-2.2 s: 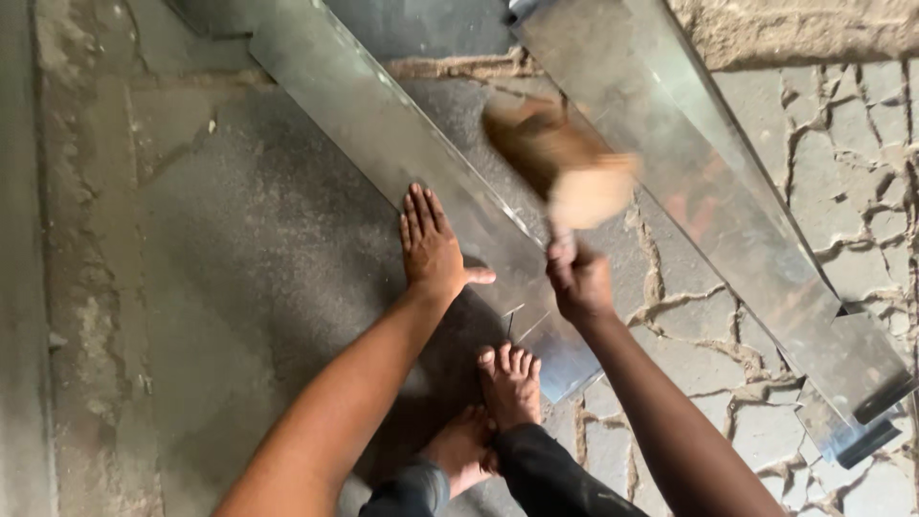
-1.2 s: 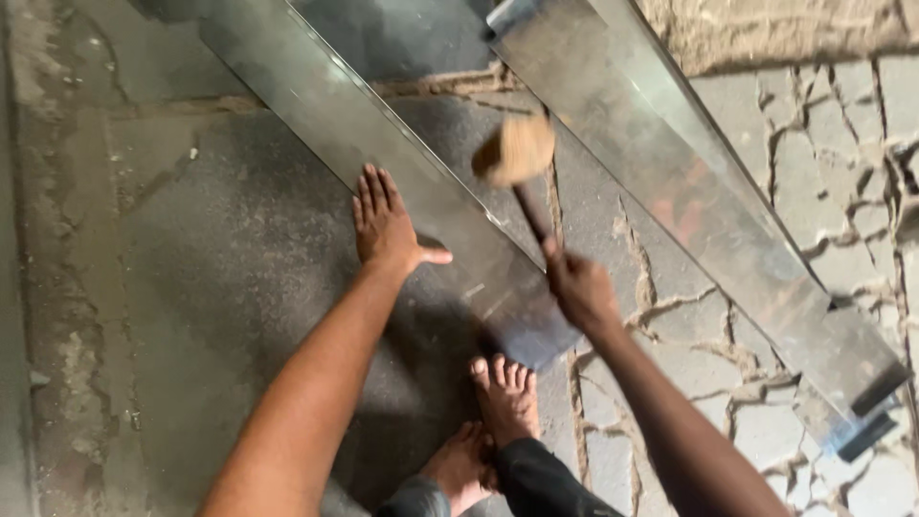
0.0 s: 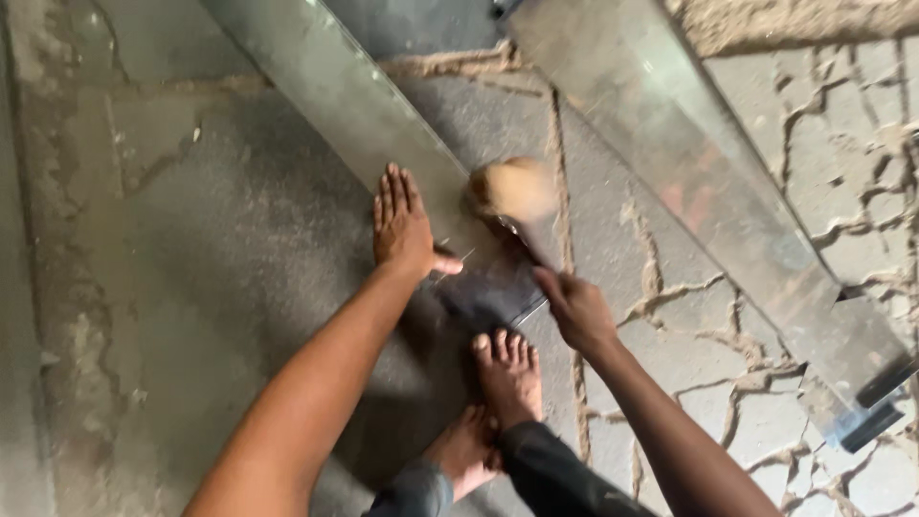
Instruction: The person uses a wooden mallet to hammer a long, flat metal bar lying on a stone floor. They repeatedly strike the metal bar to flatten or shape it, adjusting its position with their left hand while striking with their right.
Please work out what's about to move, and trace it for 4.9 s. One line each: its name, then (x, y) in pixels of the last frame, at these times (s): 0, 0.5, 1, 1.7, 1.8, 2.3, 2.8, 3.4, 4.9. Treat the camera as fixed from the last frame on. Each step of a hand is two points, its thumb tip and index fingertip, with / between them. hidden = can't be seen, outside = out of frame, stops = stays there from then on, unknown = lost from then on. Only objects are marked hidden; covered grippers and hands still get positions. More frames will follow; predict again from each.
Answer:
wooden mallet: (514, 204) (532, 175) (554, 170) (555, 242) (572, 210) (618, 273) (615, 279) (593, 157) (593, 157)
long flat metal strip: (359, 115) (353, 119) (347, 115) (348, 118) (348, 126) (357, 121) (364, 113) (393, 178) outside
left hand: (459, 272)/(398, 173) (453, 268)/(390, 169) (453, 266)/(388, 168) (451, 267)/(389, 167) (450, 268)/(387, 169) (450, 264)/(388, 165) (446, 263)/(384, 166) (412, 336)/(407, 283) (419, 326)/(406, 275)
right hand: (547, 271)/(554, 304) (558, 263)/(565, 297) (580, 274)/(580, 312) (582, 311)/(585, 338) (593, 308)/(593, 337) (602, 346)/(602, 372) (608, 351)/(604, 374) (480, 295)/(480, 302) outside

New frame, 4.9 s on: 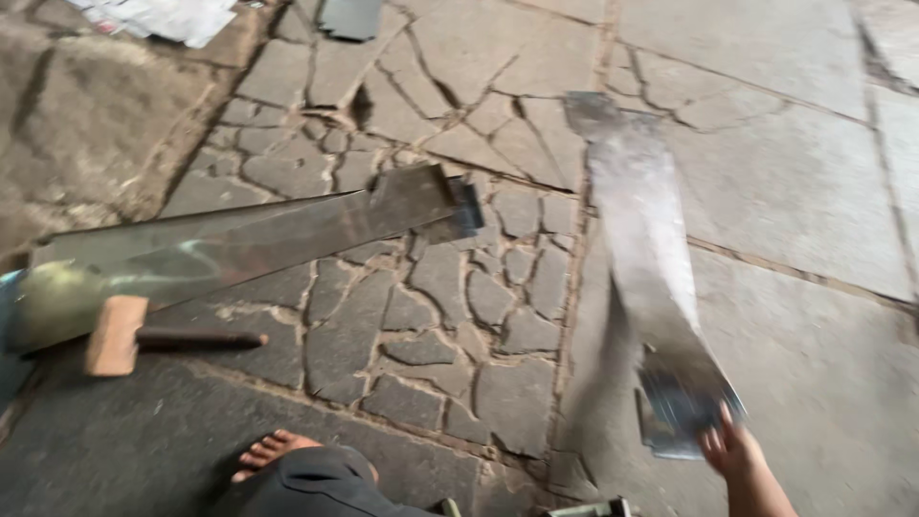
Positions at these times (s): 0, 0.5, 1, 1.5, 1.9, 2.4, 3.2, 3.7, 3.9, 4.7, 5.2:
wooden mallet: (136, 337) (136, 337) (136, 337) (136, 337) (136, 337) (124, 252) (300, 241) (341, 247) (361, 263) (318, 246) (271, 307)
long flat metal strip: (649, 266) (343, 302) stops
long flat metal strip: (237, 258) (237, 258) (270, 193) (111, 78) outside outside (6, 482) (56, 480) (52, 494) (39, 493) (11, 483)
left hand: (239, 500)/(202, 477) outside outside (114, 449)/(145, 394) outside outside (204, 479)/(204, 430) (302, 382)/(268, 340) (290, 397)/(261, 352) (282, 402)/(249, 352) (271, 384)/(239, 334)
right hand: (707, 392)/(712, 383) (475, 291)/(468, 276) (297, 442)/(293, 424) (271, 428)/(254, 409) outside (254, 309)/(254, 282) (377, 322)/(388, 332) (402, 326)/(391, 348) (383, 352)/(376, 376) (343, 342)/(343, 367) (351, 360)/(352, 388)

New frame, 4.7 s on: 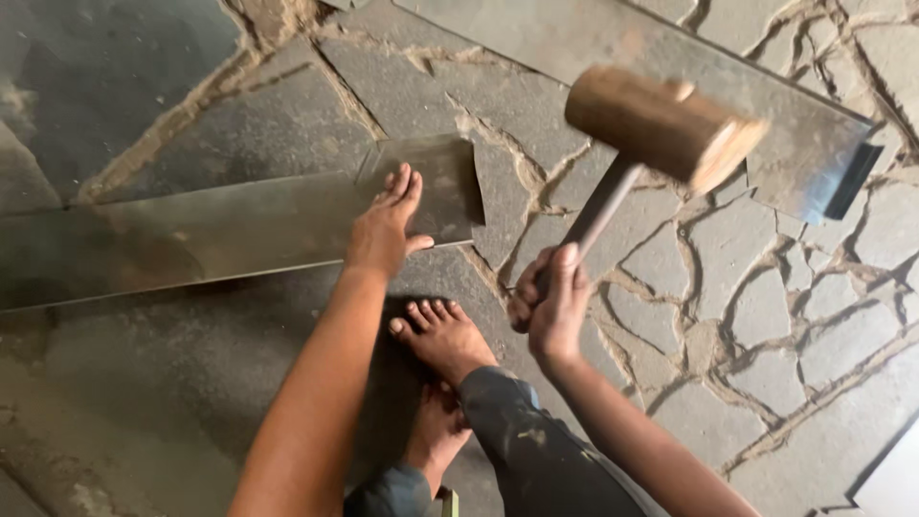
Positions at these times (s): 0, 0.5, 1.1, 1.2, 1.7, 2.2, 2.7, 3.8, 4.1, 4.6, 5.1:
wooden mallet: (649, 144) (517, 176) (579, 222) (528, 216) (530, 155) (606, 106) (603, 143) (539, 80) (530, 94) (514, 157) (530, 179)
long flat metal strip: (201, 237) (182, 214) (188, 230) (176, 216) (182, 214) (184, 207) (182, 214) (189, 220) (184, 206) (200, 190) (191, 203)
left hand: (425, 241)/(415, 169) (423, 218)/(415, 143) (431, 225)/(417, 153) (430, 222)/(417, 149) (427, 215)/(416, 141) (429, 214)/(416, 142) (425, 213)/(415, 142) (421, 211)/(412, 141) (416, 206)/(409, 134) (421, 204)/(412, 129) (431, 207)/(416, 132)
right hand: (550, 247)/(529, 269) (538, 263)/(520, 289) (532, 304)/(528, 316) (524, 295)/(527, 306) (538, 264)/(539, 283) (558, 252)/(546, 269) (534, 242)/(532, 259) (528, 190)/(531, 216) (539, 218)/(546, 243) (541, 246)/(549, 270) (539, 273)/(550, 288)

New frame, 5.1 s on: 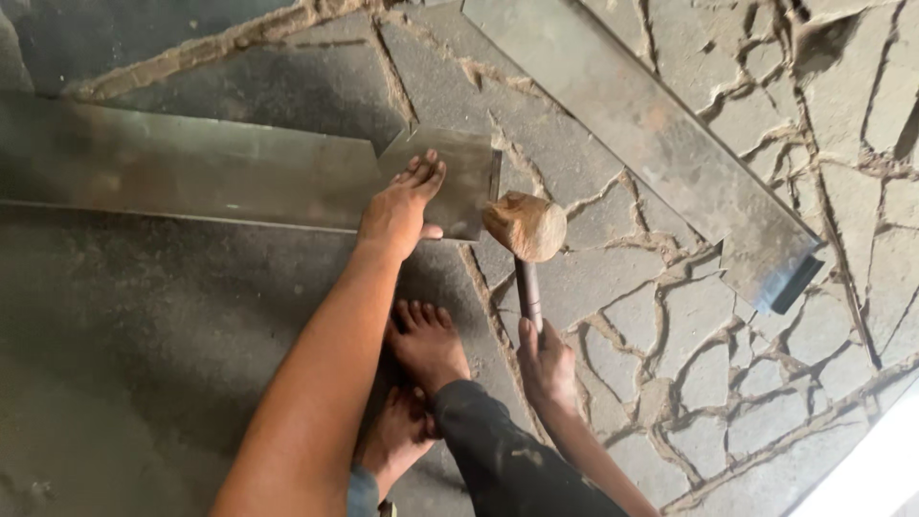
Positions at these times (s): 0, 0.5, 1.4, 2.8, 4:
wooden mallet: (526, 238) (621, 280) (621, 492) (578, 300) (526, 220)
long flat metal strip: (198, 169) (130, 152) hidden (216, 130) (214, 131)
left hand: (435, 240)/(442, 169) (360, 240)/(337, 213) unknown
right hand: (523, 325)/(525, 342) (488, 356)/(497, 337) unknown

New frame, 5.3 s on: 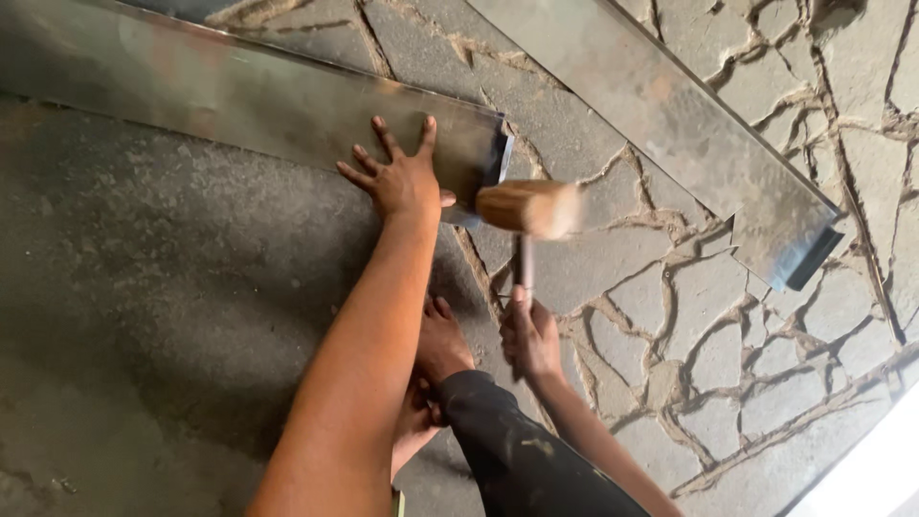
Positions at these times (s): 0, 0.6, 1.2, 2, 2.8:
wooden mallet: (527, 220) (593, 237) (537, 206) (542, 145) (555, 136)
long flat metal strip: (215, 89) (208, 88) (189, 92) (192, 90) (200, 81)
right hand: (527, 290)/(513, 313) (550, 300)/(532, 327) (539, 285)/(528, 312) (544, 260)/(533, 287) (556, 241)/(543, 273)

